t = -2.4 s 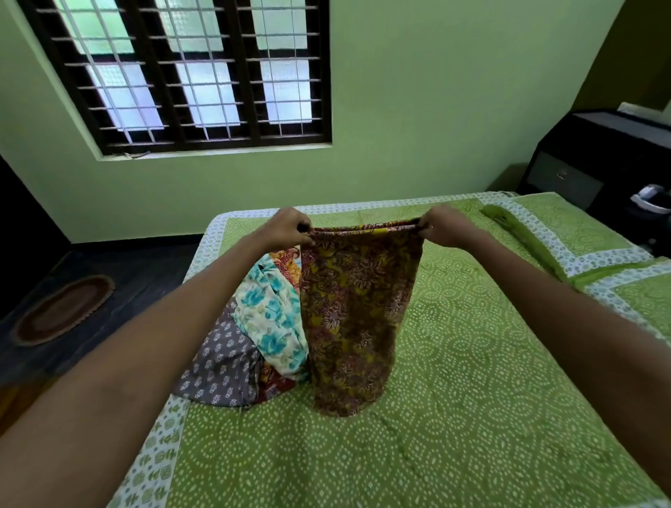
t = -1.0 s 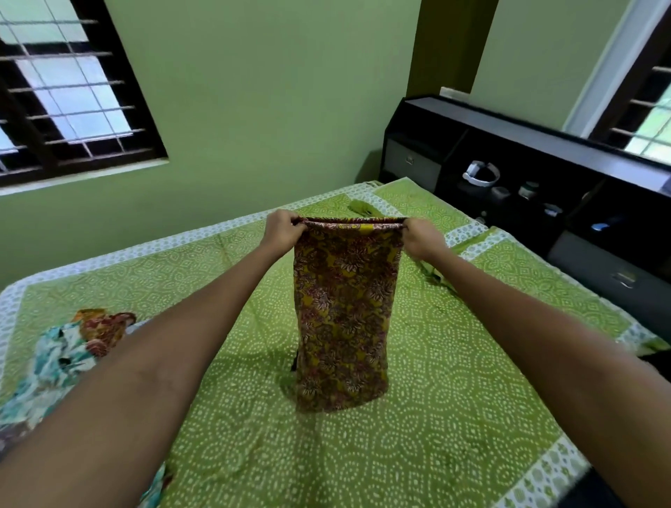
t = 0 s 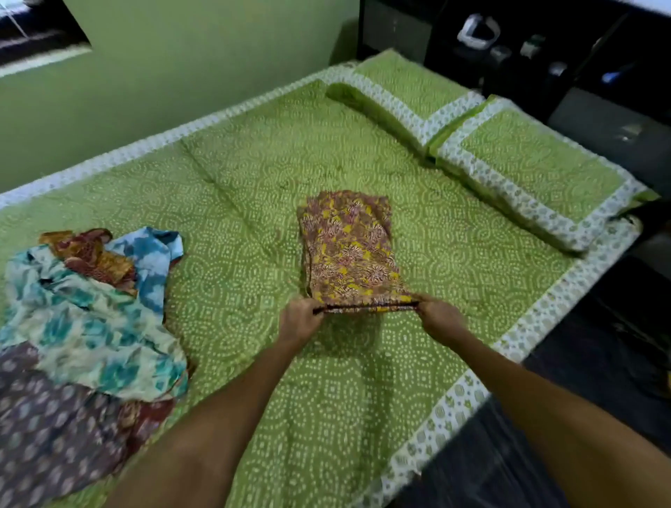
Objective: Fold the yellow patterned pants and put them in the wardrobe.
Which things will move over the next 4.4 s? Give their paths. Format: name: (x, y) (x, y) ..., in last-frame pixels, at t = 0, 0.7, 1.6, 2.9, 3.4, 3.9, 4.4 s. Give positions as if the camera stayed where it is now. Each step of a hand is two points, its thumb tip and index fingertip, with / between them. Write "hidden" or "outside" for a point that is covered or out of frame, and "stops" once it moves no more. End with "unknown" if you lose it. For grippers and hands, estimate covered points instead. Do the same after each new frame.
yellow floral patterned pants: (351, 255) (357, 311) (349, 316) (349, 323) (351, 324) (349, 324) (345, 322)
left hand: (323, 309)/(320, 304) (346, 394)/(342, 387) (369, 393)/(354, 359) (315, 288)/(316, 300) (317, 299)/(327, 298) (284, 280)/(291, 279) (249, 283)/(246, 280)
right hand: (421, 306)/(409, 297) (393, 405)/(386, 393) (366, 333)/(381, 316) (326, 345)/(338, 334) (326, 345)/(337, 334) (326, 345)/(338, 334) (301, 328)/(308, 313)

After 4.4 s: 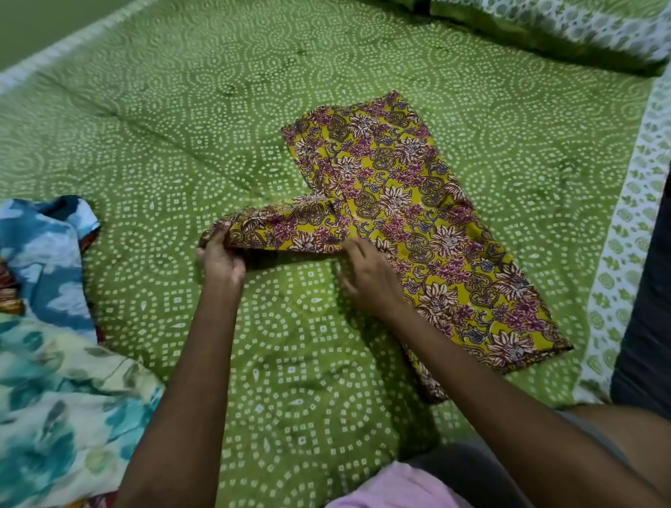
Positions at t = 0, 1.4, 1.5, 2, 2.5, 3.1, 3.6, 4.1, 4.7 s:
left hand: (231, 227)/(223, 225) (354, 259)/(347, 237) (353, 256)/(348, 233) (329, 247)/(335, 236) (316, 199)/(309, 182) (364, 207)/(361, 196) (364, 176)/(356, 177) (361, 169)/(367, 180) (345, 174)/(353, 179)
right hand: (342, 268)/(345, 241) (422, 235)/(411, 232) (426, 235)/(418, 236) (380, 240)/(393, 215) (403, 189)/(388, 188) (457, 236)/(453, 233) (457, 235)/(453, 235) (457, 230)/(452, 235) (462, 225)/(450, 226)

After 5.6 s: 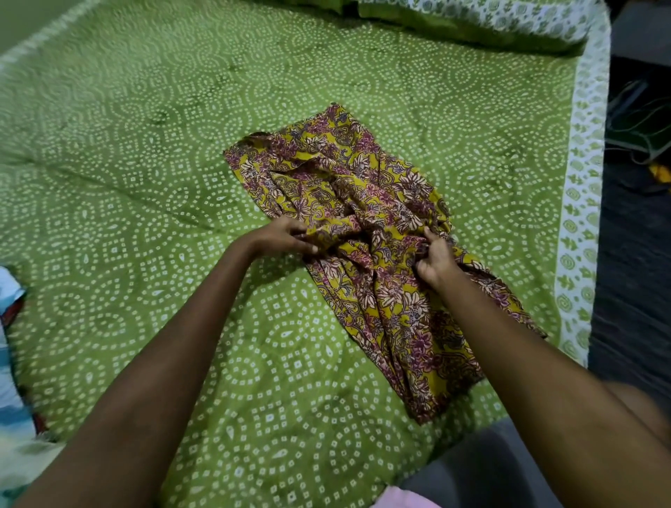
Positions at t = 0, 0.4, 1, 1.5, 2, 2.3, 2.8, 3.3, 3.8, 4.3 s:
left hand: (314, 246)/(314, 244) (330, 195)/(329, 211) (280, 247)/(287, 242) (341, 203)/(322, 199) (314, 230)/(315, 231) (374, 275)/(391, 246) (325, 267)/(316, 235) (270, 246)/(263, 248) (150, 312)/(141, 314) (322, 190)/(327, 208)
right hand: (423, 229)/(411, 231) (423, 231)/(415, 234) (423, 231)/(413, 234) (432, 227)/(415, 225) (489, 207)/(462, 209) (402, 213)/(393, 235) (403, 237)/(422, 241) (402, 243)/(414, 245) (399, 245)/(412, 248) (439, 225)/(416, 236)

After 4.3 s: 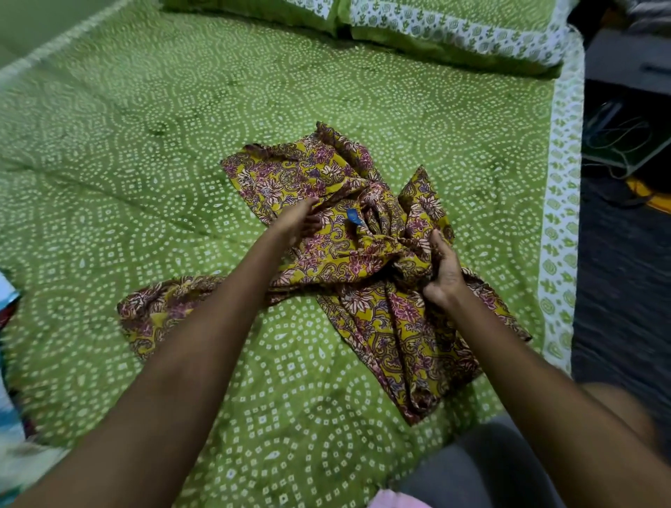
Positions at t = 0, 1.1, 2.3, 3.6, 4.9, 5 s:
yellow floral patterned pants: (369, 257) (369, 254) (347, 277) (366, 260) (344, 276) (343, 278)
left hand: (316, 197)/(321, 215) (292, 142)/(309, 145) (102, 310)/(107, 311) (324, 230)/(321, 226) (243, 280)/(241, 293) (252, 309)/(247, 316)
right hand: (428, 231)/(406, 241) (430, 230)/(410, 232) (381, 216)/(370, 219) (473, 216)/(454, 209) (258, 374)/(267, 359) (235, 389)/(236, 376)

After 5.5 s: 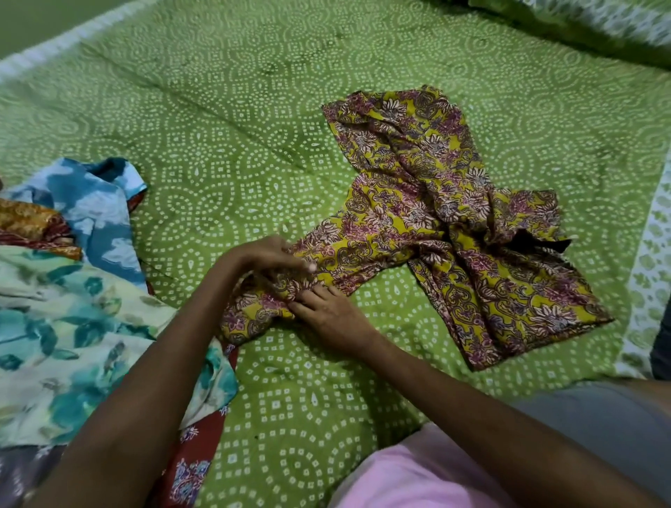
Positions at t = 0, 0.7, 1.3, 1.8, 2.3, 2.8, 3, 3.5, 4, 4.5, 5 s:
yellow floral patterned pants: (432, 228) (430, 234) (435, 235) (434, 223) (439, 217) (446, 218) (436, 220) (430, 228) (428, 236) stops
left hand: (311, 269)/(294, 274) (268, 264)/(271, 261) (243, 307)/(236, 306) (389, 252)/(388, 233) (426, 242)/(424, 244) (276, 205)/(320, 215) (312, 230)/(310, 241) (232, 290)/(239, 282) (237, 259)/(234, 289) (252, 308)/(241, 323) (200, 320)/(206, 314)
right hand: (298, 320)/(290, 303) (314, 298)/(314, 304) (273, 365)/(267, 377) (418, 262)/(408, 270) (544, 228)/(530, 234) (379, 260)/(360, 236) (377, 276)/(360, 252) (312, 313)/(301, 297) (278, 338)/(303, 302) (275, 363)/(270, 350) (282, 364)/(268, 350)

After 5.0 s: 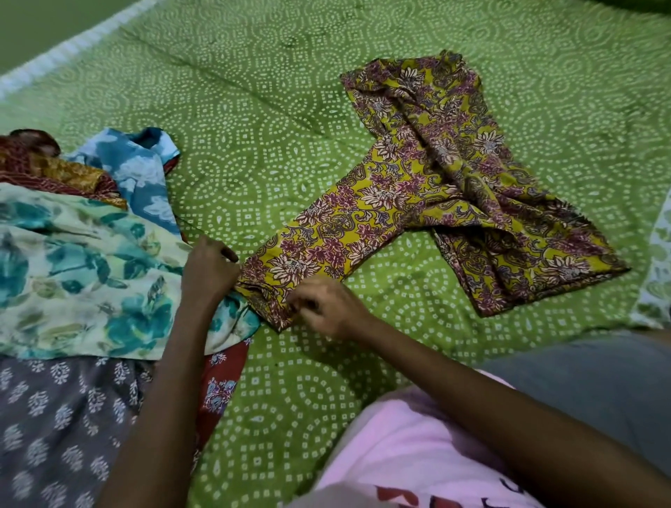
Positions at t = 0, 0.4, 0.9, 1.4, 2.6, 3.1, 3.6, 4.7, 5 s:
yellow floral patterned pants: (440, 189) (436, 188) (441, 180) (446, 172) (449, 174) (454, 173) (439, 184) (434, 174) (432, 164)
left hand: (226, 265)/(232, 261) (328, 265)/(306, 233) (414, 214)/(412, 195) (416, 203)/(426, 197) (416, 177)/(420, 176) (424, 114)/(424, 113) (388, 82)/(385, 84) (384, 70)/(376, 83) (384, 67)/(376, 77)
right hand: (299, 301)/(286, 290) (372, 234)/(381, 204) (483, 210)/(493, 214) (474, 289)/(459, 256) (476, 205)/(485, 216) (404, 193)/(417, 180) (411, 156)/(422, 152) (425, 77)/(407, 61) (395, 78)/(387, 77)

